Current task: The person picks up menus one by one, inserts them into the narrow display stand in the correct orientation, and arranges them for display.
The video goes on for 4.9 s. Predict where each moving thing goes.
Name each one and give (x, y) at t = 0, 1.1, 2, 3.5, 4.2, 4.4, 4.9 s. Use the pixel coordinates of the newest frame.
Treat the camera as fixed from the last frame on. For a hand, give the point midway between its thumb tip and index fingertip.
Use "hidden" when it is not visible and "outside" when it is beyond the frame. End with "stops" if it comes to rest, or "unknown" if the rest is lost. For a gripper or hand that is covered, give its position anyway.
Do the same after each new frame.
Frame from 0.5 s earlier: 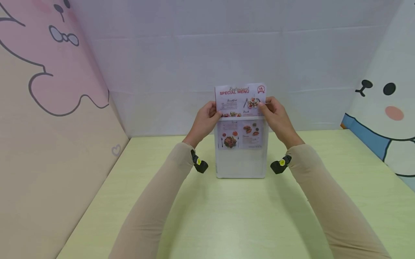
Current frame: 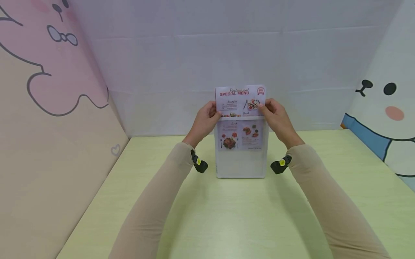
printed restaurant menu sheet: (241, 119) (240, 123) (239, 124) (240, 126) stops

